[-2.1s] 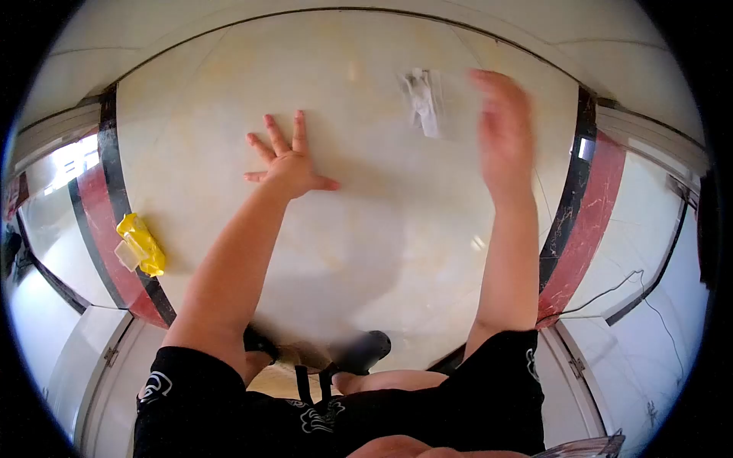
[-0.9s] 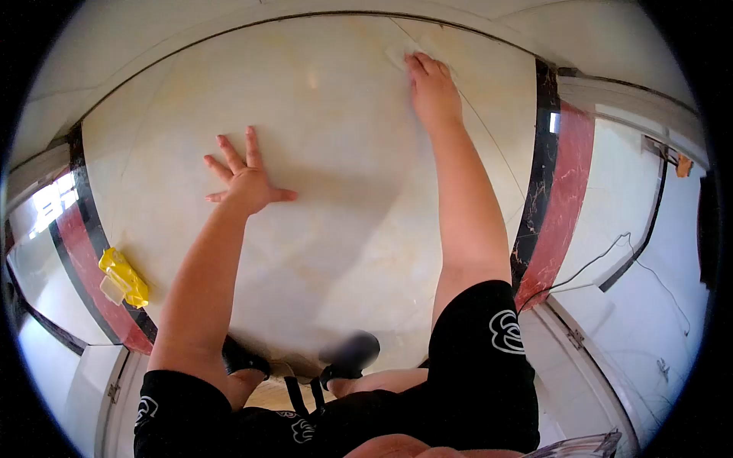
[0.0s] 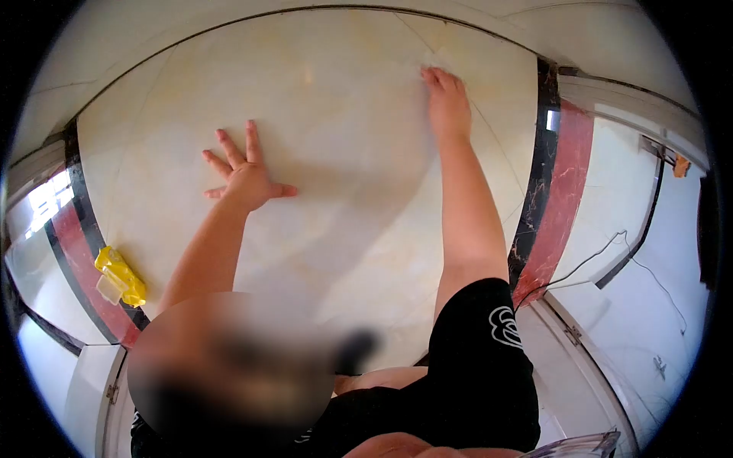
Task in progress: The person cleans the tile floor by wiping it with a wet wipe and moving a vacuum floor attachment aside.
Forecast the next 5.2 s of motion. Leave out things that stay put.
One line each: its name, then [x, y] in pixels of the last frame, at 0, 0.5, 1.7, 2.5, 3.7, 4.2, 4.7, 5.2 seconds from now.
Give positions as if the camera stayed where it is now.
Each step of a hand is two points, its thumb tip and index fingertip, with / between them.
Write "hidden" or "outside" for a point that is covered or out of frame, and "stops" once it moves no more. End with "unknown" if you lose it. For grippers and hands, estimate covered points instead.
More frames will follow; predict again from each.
white wet wipe: [431, 71] [435, 81] [464, 63] [455, 26] [453, 26] [394, 13] [456, 42] [400, 76]
right hand: [430, 91]/[426, 75] [432, 99]/[431, 86] [432, 73]/[450, 53] [405, 19]/[452, 20] [425, 39]/[446, 24] [342, 31]/[383, 9] [424, 62]/[447, 41] [366, 110]/[387, 72]

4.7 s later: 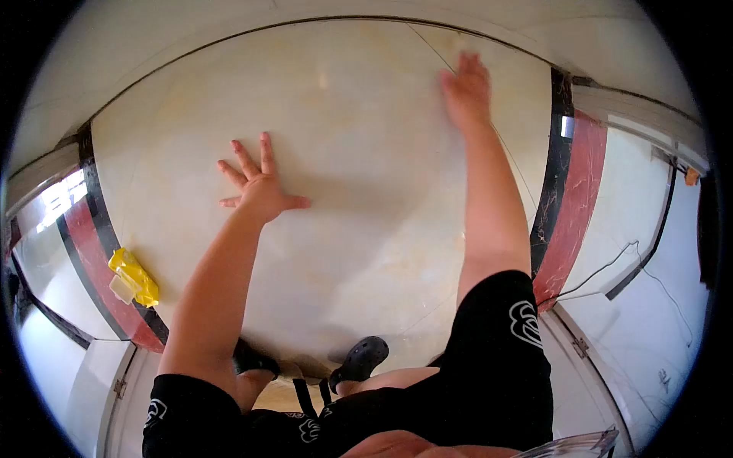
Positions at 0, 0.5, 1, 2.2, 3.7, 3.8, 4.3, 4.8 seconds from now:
white wet wipe: [470, 54] [417, 92] [484, 138] [407, 125] [507, 157] [506, 162] [438, 262] [570, 273]
right hand: [439, 73]/[461, 52] [380, 123]/[401, 84] [437, 148]/[465, 125] [362, 167]/[381, 121] [480, 160]/[502, 145] [470, 163]/[497, 146] [385, 266]/[397, 231] [519, 271]/[537, 251]

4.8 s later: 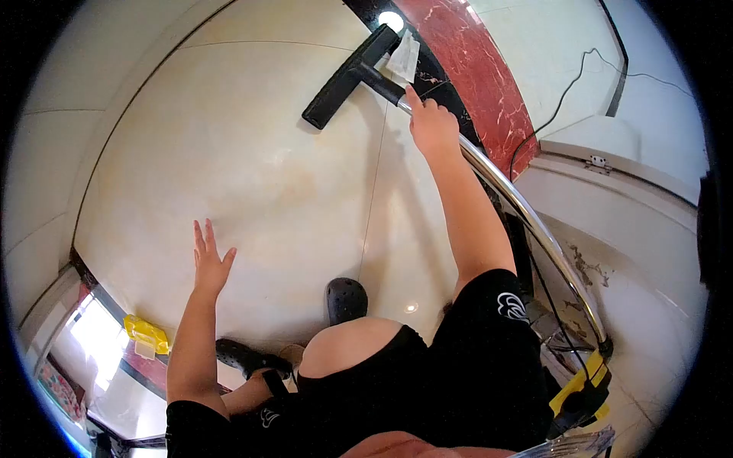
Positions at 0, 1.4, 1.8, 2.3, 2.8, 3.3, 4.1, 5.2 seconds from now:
white wet wipe: [404, 56] [404, 56] [404, 56] [355, 99] [375, 179] [482, 207] [393, 264] [439, 255]
chrome vacuum wand with black floor attachment: [429, 120] [500, 98] [457, 83] [507, 186] stops
right hand: [413, 121]/[409, 87] [488, 86]/[496, 66] [433, 55]/[438, 37] [331, 143]/[339, 112] [325, 221]/[339, 185] [458, 195]/[476, 204] [368, 287]/[386, 261] [418, 270]/[435, 253]

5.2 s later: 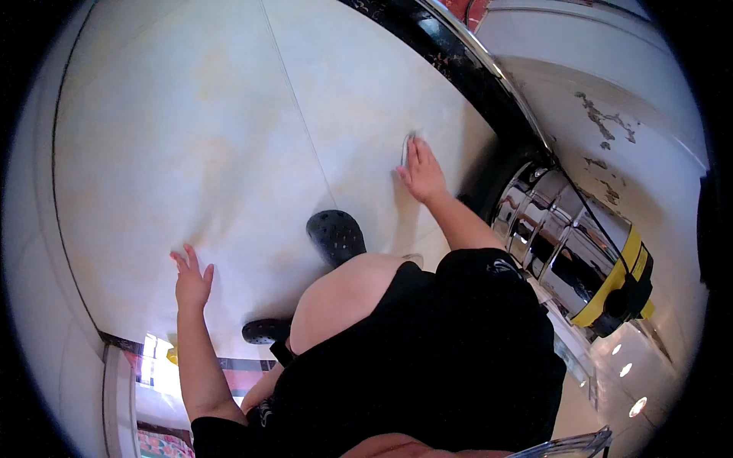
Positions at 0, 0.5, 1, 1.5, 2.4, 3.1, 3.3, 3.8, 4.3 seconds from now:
white wet wipe: [410, 145] [412, 147] [422, 142] [307, 153] [300, 83] [231, 178] [270, 44] [287, 130] [287, 129]
left hand: [209, 268]/[184, 243] [210, 268]/[185, 244] [210, 268]/[185, 243] [209, 266]/[184, 243] [213, 268]/[187, 244] [214, 265]/[186, 245] [212, 263]/[185, 243] [211, 263]/[187, 244] [275, 243]/[254, 217]
right hand: [400, 167]/[413, 140] [399, 172]/[413, 143] [404, 163]/[422, 139] [319, 188]/[314, 148] [300, 125]/[302, 83] [264, 199]/[235, 174] [277, 75]/[277, 40] [311, 153]/[290, 139] [306, 139]/[290, 124]

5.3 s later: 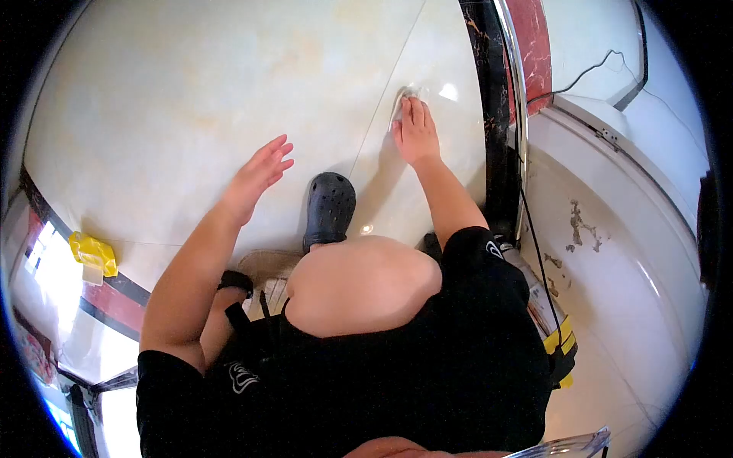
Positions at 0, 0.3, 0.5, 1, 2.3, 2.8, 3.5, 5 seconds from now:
white wet wipe: [409, 101] [408, 98] [410, 114] [413, 100] [408, 95] [411, 113] [410, 95] [368, 104]
chrome vacuum wand with black floor attachment: [511, 44] [511, 44] [511, 44] [511, 44] [511, 44] [511, 44] [511, 44] outside
right hand: [395, 125]/[405, 101] [396, 120]/[407, 94] [397, 137]/[406, 111] [400, 126]/[410, 100] [397, 123]/[404, 98] [400, 132]/[406, 108] [400, 119]/[407, 94] [474, 81]/[487, 68]

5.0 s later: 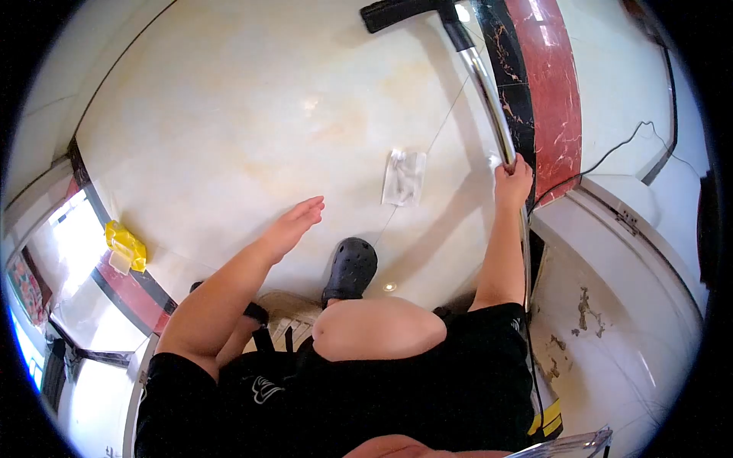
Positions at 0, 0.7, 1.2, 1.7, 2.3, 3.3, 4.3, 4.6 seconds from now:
white wet wipe: [403, 177] [402, 170] [424, 153] [440, 132] [397, 179] [393, 196] [401, 193] [403, 188]
chrome vacuum wand with black floor attachment: [480, 80] [465, 110] stops
right hand: [503, 166]/[517, 153] [392, 199]/[393, 176] [412, 179]/[418, 157] [423, 149]/[438, 129] [394, 207]/[393, 188] [393, 214]/[389, 195] [404, 193]/[403, 185] [405, 181]/[405, 176]

